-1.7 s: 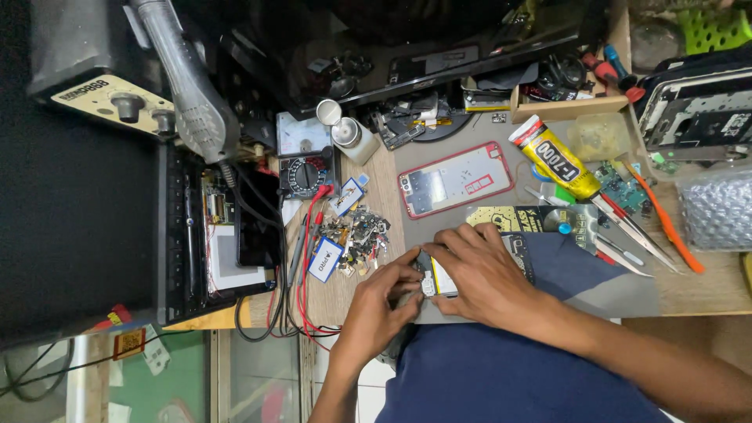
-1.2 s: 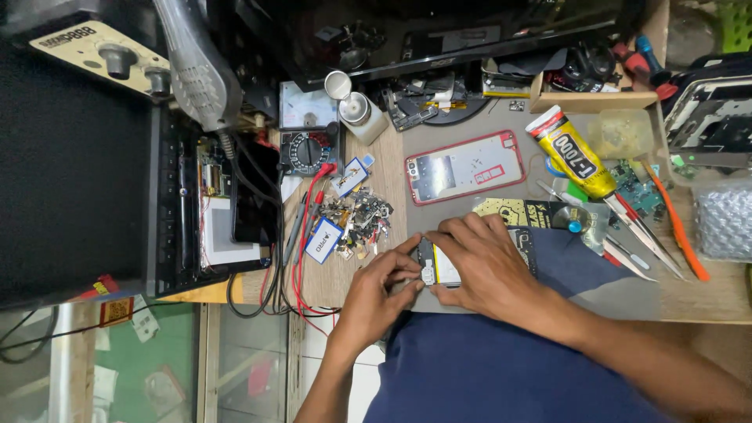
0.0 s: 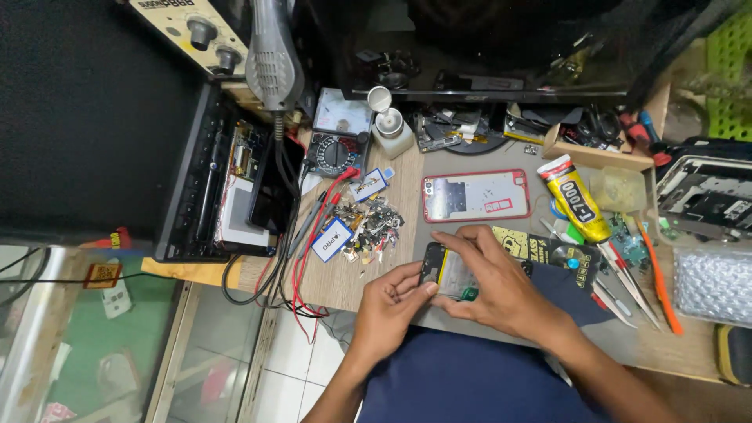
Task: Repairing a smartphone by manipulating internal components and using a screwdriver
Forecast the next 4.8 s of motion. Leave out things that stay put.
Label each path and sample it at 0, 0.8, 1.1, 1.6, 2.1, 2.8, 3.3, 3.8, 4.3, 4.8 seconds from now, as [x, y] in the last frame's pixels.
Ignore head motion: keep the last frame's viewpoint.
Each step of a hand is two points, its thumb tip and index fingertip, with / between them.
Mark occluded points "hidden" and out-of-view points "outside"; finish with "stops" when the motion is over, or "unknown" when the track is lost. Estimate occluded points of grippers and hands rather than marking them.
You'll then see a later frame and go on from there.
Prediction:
opened smartphone with exposed battery: [461, 276] [470, 277] [466, 287] [477, 298] [486, 273] [463, 278] [447, 281] [411, 271] [444, 273] [439, 280]
left hand: [435, 288]/[434, 265] [445, 293]/[445, 266] [445, 304]/[444, 283] [457, 319]/[462, 292] [445, 287]/[449, 268] [419, 262]/[451, 237] [406, 255]/[434, 235] [392, 251]/[419, 228] [433, 246]/[462, 235] [442, 256]/[463, 260]
right hand: [435, 303]/[435, 236] [469, 269]/[454, 248] [472, 278]/[459, 264] [496, 283]/[491, 267] [526, 282]/[535, 227] [512, 294]/[508, 260] [508, 286]/[491, 266] [474, 302]/[477, 272] [568, 264]/[563, 249] [549, 283]/[555, 257]

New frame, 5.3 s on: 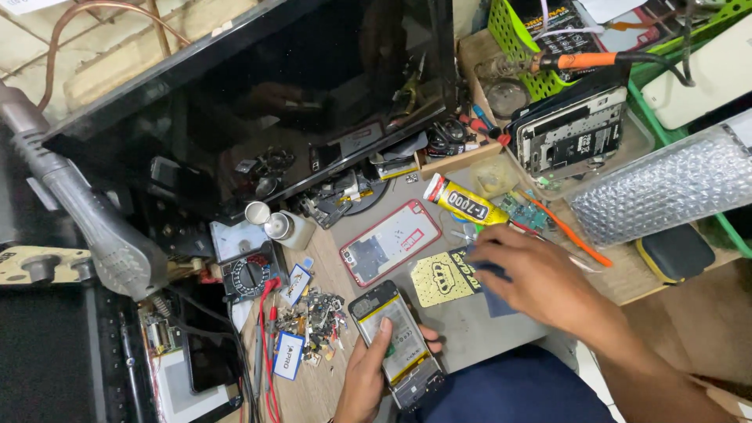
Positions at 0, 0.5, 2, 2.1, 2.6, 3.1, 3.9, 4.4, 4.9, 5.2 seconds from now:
opened smartphone with exposed battery: [397, 347] [408, 363] [405, 351] [408, 351] [433, 361] [434, 334] [435, 321] [430, 324] stops
dark blue cloth: [496, 286] [509, 274] [509, 274] [509, 274] [509, 274] [509, 274] [509, 274] [522, 276] [511, 264] [526, 233]
left hand: [387, 321]/[414, 320] [405, 339]/[436, 340] [408, 325]/[429, 328] [413, 327]/[433, 330] [447, 362]/[433, 346] [444, 362]/[426, 299] [451, 349]/[435, 303] [447, 354]/[431, 304] [459, 355]/[432, 302] [467, 343]/[441, 287]
right hand: [479, 275]/[472, 262] [436, 311]/[419, 282] [472, 281]/[449, 261] [461, 282]/[448, 267] [437, 320]/[429, 317] [473, 281]/[465, 263] [563, 223]/[561, 216] [542, 279]/[538, 267] [548, 279]/[543, 264] [517, 256]/[517, 241]

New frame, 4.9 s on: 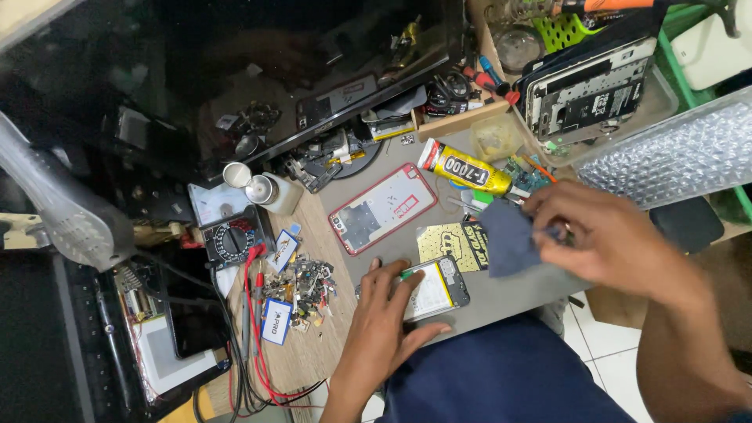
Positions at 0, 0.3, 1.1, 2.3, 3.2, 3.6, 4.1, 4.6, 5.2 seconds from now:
dark blue cloth: [511, 239] [530, 205] hidden [544, 206] stops
black and gold glass-protector packet: [462, 247] [462, 247] [462, 200] [420, 122] [417, 141] stops
red precision screwdriver: hidden hidden [500, 237] [500, 237] [485, 230] [454, 188] [419, 175] [431, 215] [436, 221]
left hand: [449, 326]/[423, 272] [457, 315]/[433, 257] [451, 317]/[440, 277] [447, 308]/[438, 277] [451, 307]/[440, 275] [451, 309]/[438, 276] [439, 304]/[430, 273] [415, 266]/[396, 245] [411, 260]/[409, 256]
right hand: [546, 251]/[542, 235] [516, 227]/[517, 211] [498, 204]/[496, 197] [423, 139]/[417, 135] [496, 237]/[499, 233] [453, 199]/[457, 179] [418, 179]/[427, 166] [443, 206]/[450, 168] [444, 220]/[451, 173]

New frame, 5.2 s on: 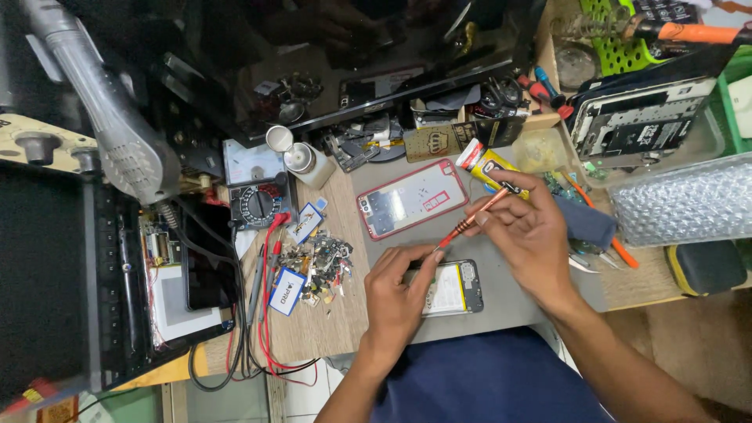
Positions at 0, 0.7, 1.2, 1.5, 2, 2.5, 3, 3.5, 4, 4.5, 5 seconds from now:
opened smartphone with exposed battery: [429, 290] [427, 288] [426, 290] [426, 291] [416, 297] [406, 304] [410, 301] [404, 306] [413, 300] [410, 299] [415, 294]
red precision screwdriver: [472, 217] [498, 241] [484, 248] [481, 252] [463, 273] [444, 294] [475, 262] [441, 292] [452, 284] [453, 276] [452, 268]
left hand: [439, 251]/[438, 248] [451, 280]/[448, 262] [459, 300]/[462, 276] [461, 300]/[463, 275] [462, 311]/[457, 289] [464, 330]/[456, 296] [468, 326]/[462, 287] [462, 325]/[454, 294] [471, 320]/[462, 290] [468, 318]/[461, 285] [470, 312]/[460, 286]
right hand: [478, 219]/[493, 174] [500, 248]/[513, 208] [486, 254]/[489, 222] [480, 260]/[479, 234] [455, 285]/[449, 264] [467, 287]/[455, 265] [500, 252]/[483, 211] [462, 273]/[454, 255] [469, 271]/[466, 256] [464, 275]/[463, 248] [465, 267]/[457, 253]

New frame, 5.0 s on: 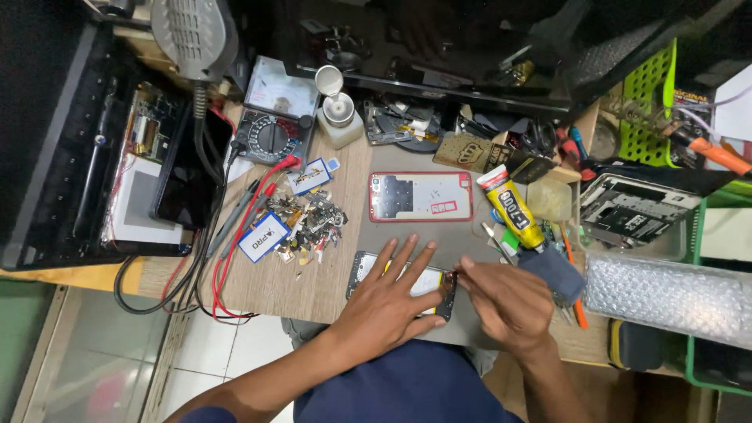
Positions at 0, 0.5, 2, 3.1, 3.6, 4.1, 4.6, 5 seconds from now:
red precision screwdriver: [462, 273] [501, 227] [496, 231] [511, 273] [490, 276] [479, 284] stops
left hand: [444, 320]/[442, 293] [448, 326]/[446, 292] [440, 242]/[444, 238] [456, 291]/[457, 276] [452, 315]/[461, 291] stops
right hand: [462, 277]/[466, 261] [501, 233]/[520, 205] [512, 232]/[539, 202] [516, 279]/[545, 248] [492, 284]/[506, 253] [475, 289]/[481, 269] [470, 285]/[484, 263] [480, 289]/[485, 263]

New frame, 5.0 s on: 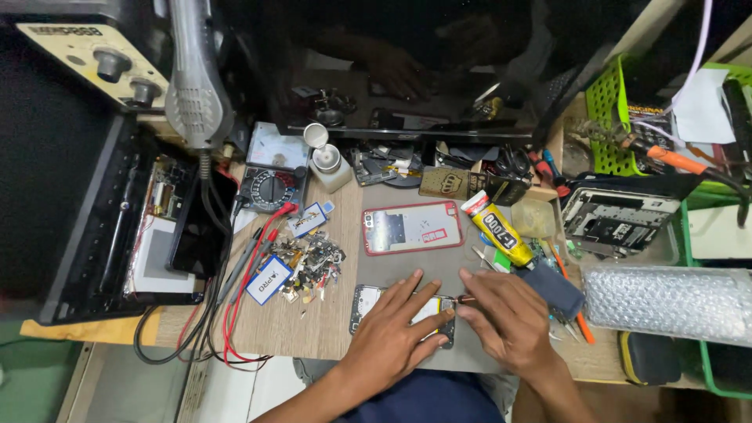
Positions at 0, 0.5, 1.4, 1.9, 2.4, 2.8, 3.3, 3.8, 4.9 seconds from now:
opened smartphone with exposed battery: [402, 316] [400, 315] [400, 316] [400, 315] [404, 316] [406, 317] [406, 317] [406, 317] [408, 289]
red precision screwdriver: [465, 300] [465, 297] [458, 297] [453, 299] [440, 233] [445, 239] [448, 242] [447, 244] [490, 260]
left hand: [446, 338]/[451, 313] [446, 342]/[450, 313] [446, 340]/[449, 312] [446, 341]/[449, 311] [423, 290]/[425, 281] [413, 267]/[404, 255] [411, 264]/[408, 258] [411, 265]/[410, 261] [433, 312]/[434, 284]
right hand: [466, 304]/[466, 277] [474, 301]/[468, 272] [466, 297]/[471, 278] [469, 305]/[455, 289] [445, 239]/[447, 216] [455, 241]/[465, 216] [459, 244]/[470, 214] [459, 245]/[469, 215] [496, 263]/[523, 231]

